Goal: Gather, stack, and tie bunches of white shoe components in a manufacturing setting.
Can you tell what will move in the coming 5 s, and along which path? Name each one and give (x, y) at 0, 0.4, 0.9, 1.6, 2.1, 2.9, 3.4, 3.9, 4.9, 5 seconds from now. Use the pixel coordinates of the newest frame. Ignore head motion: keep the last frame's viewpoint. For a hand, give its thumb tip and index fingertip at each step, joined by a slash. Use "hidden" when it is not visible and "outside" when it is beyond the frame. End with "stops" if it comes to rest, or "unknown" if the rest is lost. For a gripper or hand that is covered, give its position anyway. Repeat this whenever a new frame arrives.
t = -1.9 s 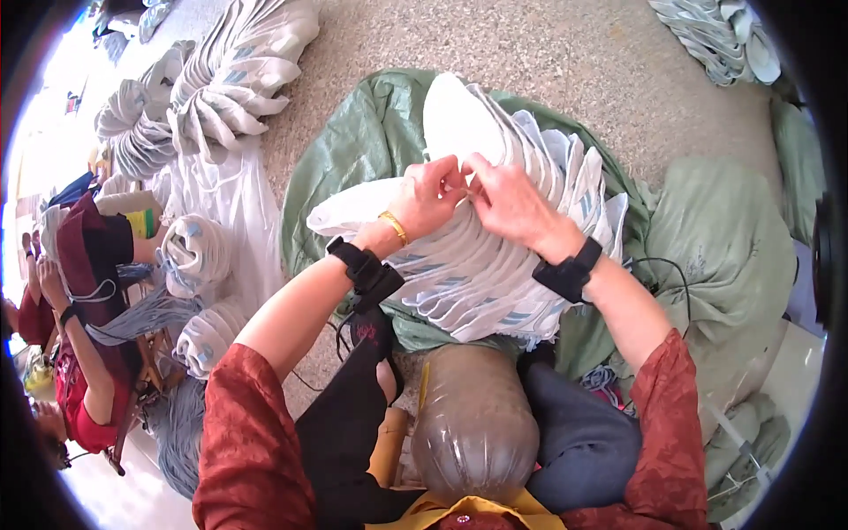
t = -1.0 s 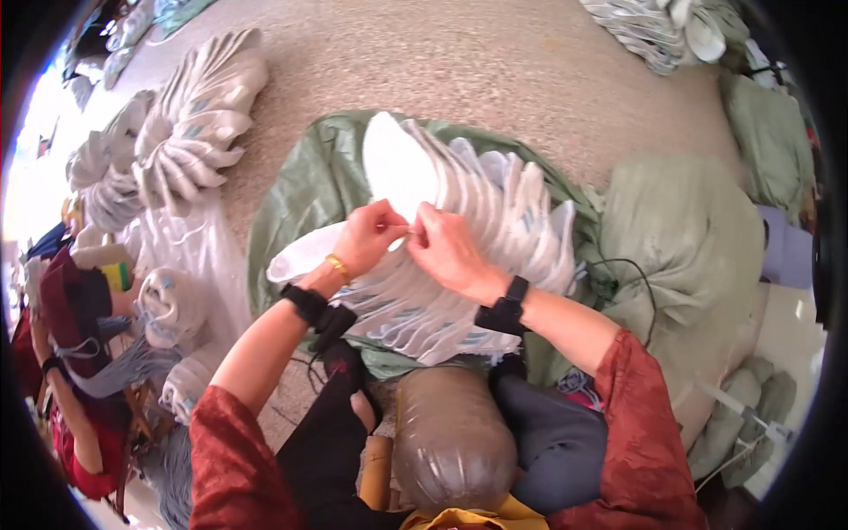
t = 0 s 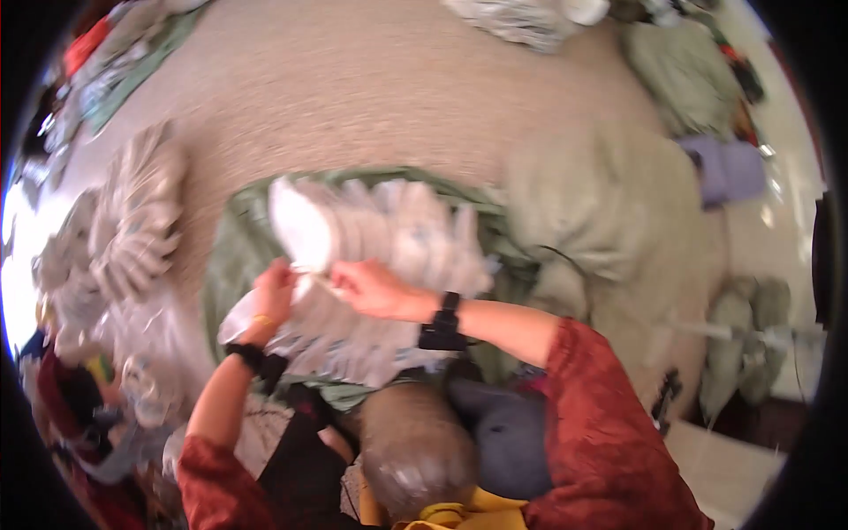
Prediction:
large olive-green woven sack: (599, 212) (599, 212) (599, 212) (599, 212) (607, 231) (594, 237) (595, 245) (575, 239) (565, 237) (563, 233)
left hand: (294, 273)/(289, 277) (256, 292)/(247, 289) (225, 332)/(214, 336) (514, 287)/(494, 274) (575, 273)/(561, 235) (620, 225)/(615, 220) (613, 208)/(606, 211) (578, 156)/(572, 161) (560, 211)/(563, 208) (572, 206)/(576, 203)
right hand: (341, 287)/(340, 281) (502, 310)/(500, 299) (567, 374)/(566, 366) (607, 317)/(611, 304) (586, 247)/(585, 246) (627, 343)/(642, 340) (623, 333)/(635, 332) (635, 283)/(647, 273) (627, 311)/(635, 319) (625, 311)/(634, 321)

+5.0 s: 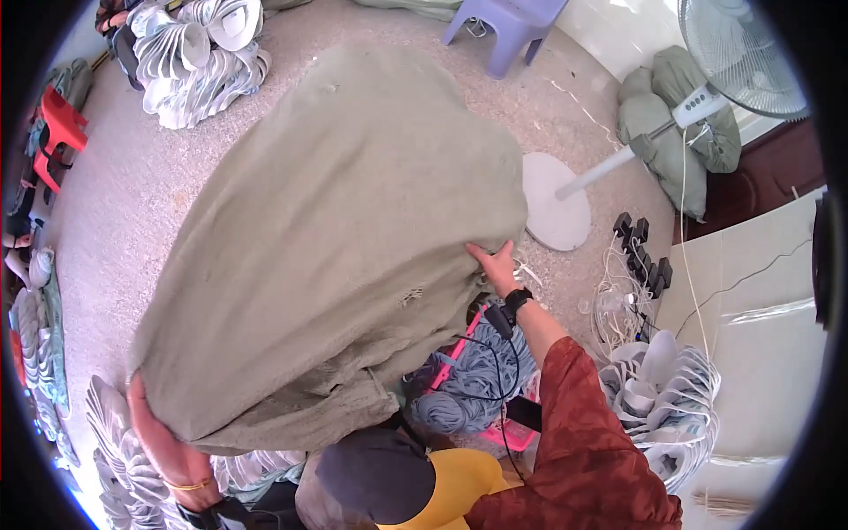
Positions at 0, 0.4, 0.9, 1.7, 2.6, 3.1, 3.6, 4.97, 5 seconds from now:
large olive-green woven sack: (344, 238) (328, 251) (309, 237) (281, 261) (298, 201) (307, 194) (296, 200) (293, 210) (291, 209)
tied bundle of white shoe uppers with blue stripes: hidden hidden hidden hidden (399, 228) (399, 228) (399, 228) (390, 250) (392, 251)
left hand: (137, 376)/(161, 345) (92, 437)/(95, 400) (70, 396)/(68, 365) (88, 353)/(94, 299) (297, 230)/(295, 189) (369, 308)/(371, 287) (296, 283)/(275, 277) (295, 263)/(273, 226) (294, 264)/(273, 226)
right hand: (469, 245)/(502, 236) (440, 241)/(483, 228) (396, 231)/(450, 206) (378, 292)/(366, 273) (376, 146)/(399, 113) (329, 239)/(325, 240) (391, 217)/(389, 195) (346, 261)/(354, 250) (346, 262)/(354, 252)

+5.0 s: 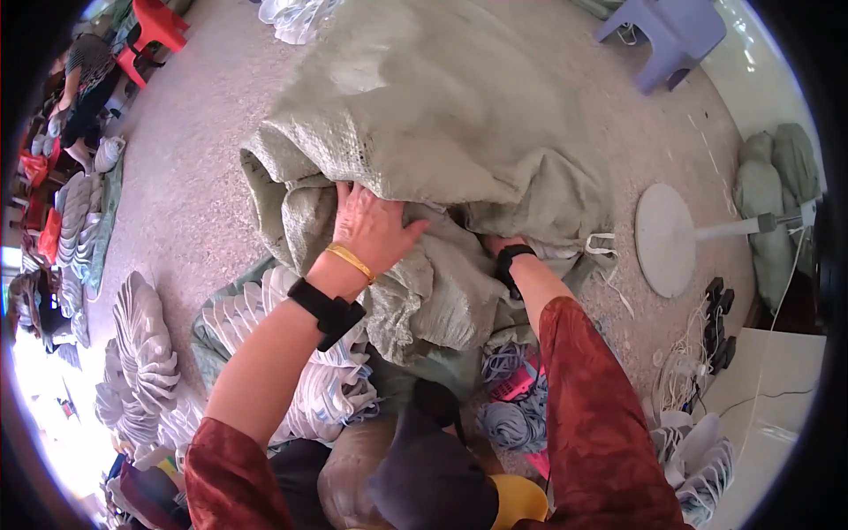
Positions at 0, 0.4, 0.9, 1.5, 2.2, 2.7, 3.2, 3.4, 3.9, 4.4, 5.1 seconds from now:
large olive-green woven sack: (431, 159) (436, 152) (426, 150) (422, 149) (421, 140) (435, 145) stops
tied bundle of white shoe uppers with blue stripes: (556, 252) (557, 247) (579, 254) (593, 248) hidden hidden hidden hidden hidden (193, 463) (209, 465)
left hand: (422, 223)/(408, 172) (424, 224)/(408, 187) (436, 236)/(417, 194) (443, 251)/(421, 184) (442, 315)/(414, 247) outside unknown
right hand: (464, 235)/(473, 225) (470, 234)/(479, 229) (505, 242)/(508, 236) (577, 192)/(569, 193) (676, 461)/(680, 457) (709, 516)/(697, 512) unknown

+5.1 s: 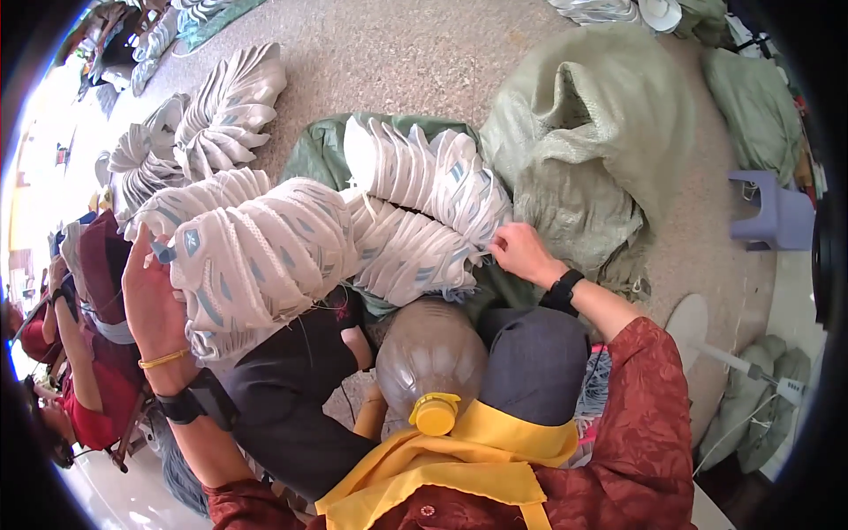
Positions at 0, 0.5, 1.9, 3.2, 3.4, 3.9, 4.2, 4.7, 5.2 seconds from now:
tied bundle of white shoe uppers with blue laces: (424, 212) (420, 211) (436, 164) (711, 440) (742, 400) (700, 345) (680, 321) (688, 321) (682, 293)
tied bundle of white shoe uppers with blue stripes: (249, 258) (257, 251) (227, 293) (308, 226) (334, 203) (368, 203) (308, 220) (334, 213) (318, 234)
left hand: (139, 240)/(155, 223) (150, 240)/(163, 212) (123, 277)/(136, 281) (227, 144)/(227, 154) (260, 121)/(261, 129) (305, 114)/(301, 136) (245, 139)/(245, 156) (259, 135)/(251, 157) (245, 167)/(250, 163)
right hand: (495, 244)/(497, 238) (477, 251)/(476, 254) (552, 125)/(523, 99) (718, 415)/(718, 426) (752, 391)/(744, 404) (659, 365)/(660, 371) (634, 363)/(634, 358) (636, 346)/(637, 341) (607, 341)/(608, 344)

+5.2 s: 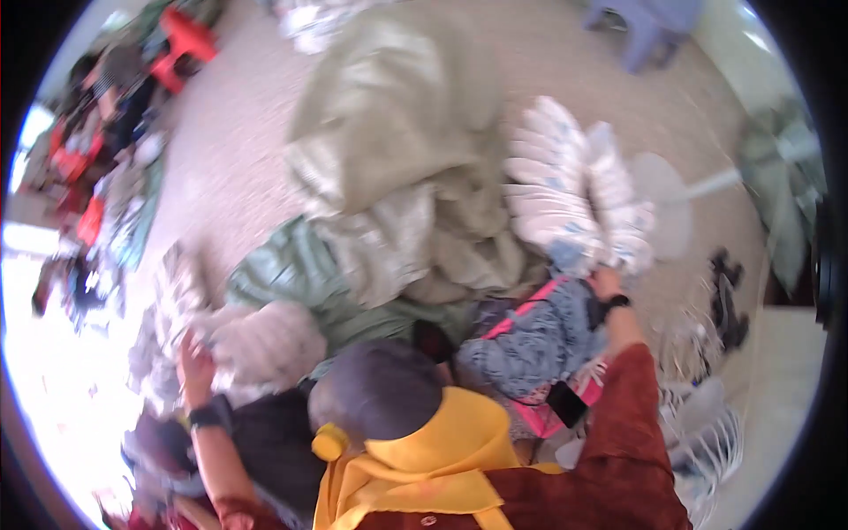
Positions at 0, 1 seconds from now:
tied bundle of white shoe uppers with blue stripes: (258, 347) (202, 342)
left hand: (193, 332)/(197, 328) (165, 338)/(166, 333)
right hand: (587, 275)/(593, 276) (343, 253)/(338, 246)

